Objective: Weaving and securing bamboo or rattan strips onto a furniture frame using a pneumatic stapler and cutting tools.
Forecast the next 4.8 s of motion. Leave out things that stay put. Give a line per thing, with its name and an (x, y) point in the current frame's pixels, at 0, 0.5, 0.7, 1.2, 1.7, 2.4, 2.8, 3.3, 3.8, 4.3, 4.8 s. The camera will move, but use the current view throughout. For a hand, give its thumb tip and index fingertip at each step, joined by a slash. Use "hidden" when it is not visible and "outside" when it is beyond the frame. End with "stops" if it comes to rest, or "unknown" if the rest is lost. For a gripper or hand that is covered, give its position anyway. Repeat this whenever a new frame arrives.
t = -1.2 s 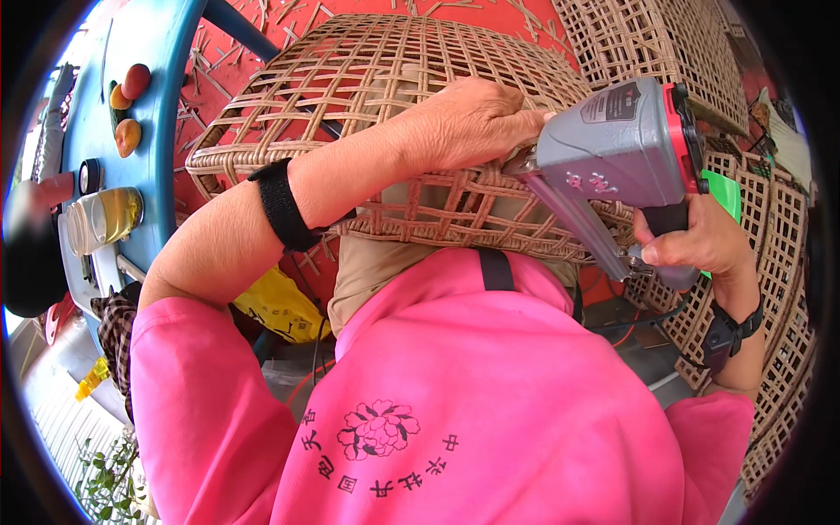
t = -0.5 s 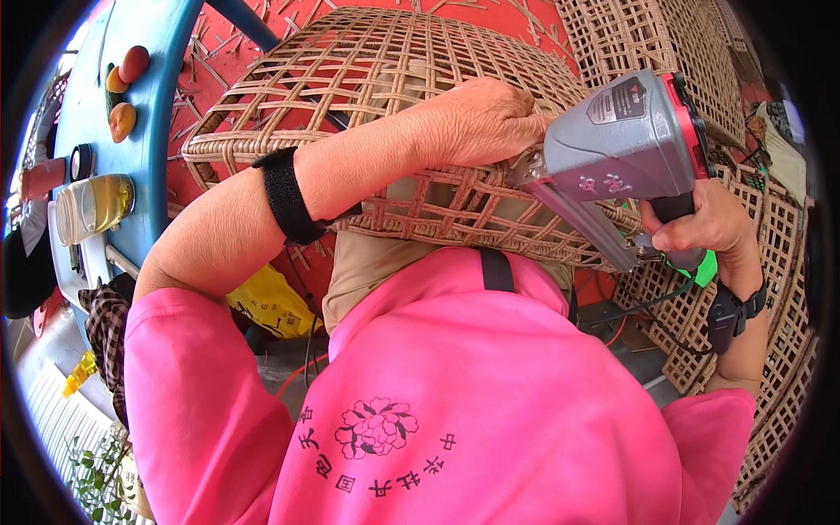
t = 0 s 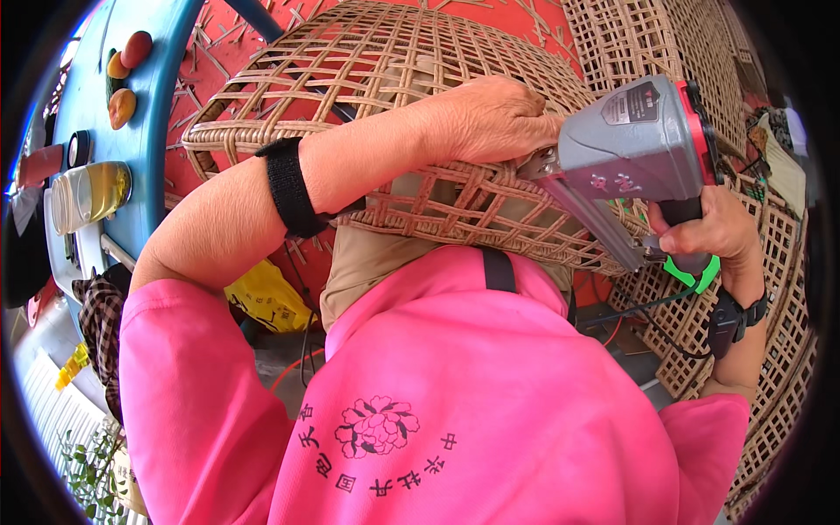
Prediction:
grey pneumatic stapler with red cap: (640, 160) (638, 158) (637, 155) (634, 149) (705, 254) (679, 291) (683, 292) (688, 286) (662, 245) (632, 189) (644, 177)
woven rattan furniture frame: (400, 105) (399, 106) (396, 105) (402, 104) (459, 121) (510, 140) (506, 139) (514, 135) (523, 140) (561, 163) (551, 146)
left hand: (543, 139)/(544, 133) (568, 129)/(545, 128) (570, 117)/(535, 130) (561, 118)/(529, 127) (563, 120)/(504, 140) (555, 129)/(492, 142) (546, 120)/(501, 144) (474, 145)/(467, 135) (477, 136)/(463, 145) (492, 154)/(472, 158) (499, 159)/(471, 161)
right hand: (665, 251)/(659, 221) (667, 243)/(646, 185) (670, 242)/(647, 181) (673, 240)/(648, 182) (695, 316)/(684, 251) (664, 337)/(670, 282) (668, 333)/(672, 283) (683, 316)/(677, 286) (660, 271)/(664, 250) (616, 202)/(636, 197) (630, 179)/(649, 185)

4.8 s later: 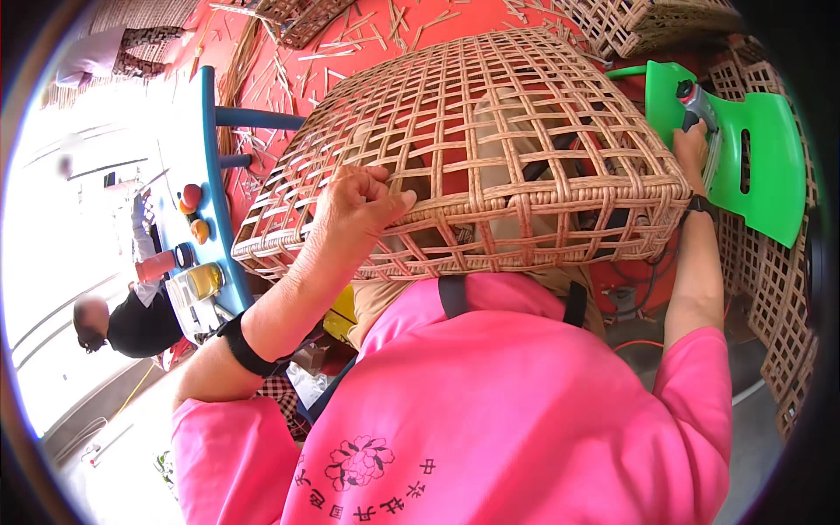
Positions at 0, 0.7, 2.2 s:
woven rattan furniture frame: (466, 155) (464, 151) (503, 152)
left hand: (406, 199)/(379, 214) (333, 174)/(343, 164) (413, 227)/(399, 178)
right hand: (678, 121)/(704, 120) (721, 172)/(722, 173) (673, 138)/(700, 143)

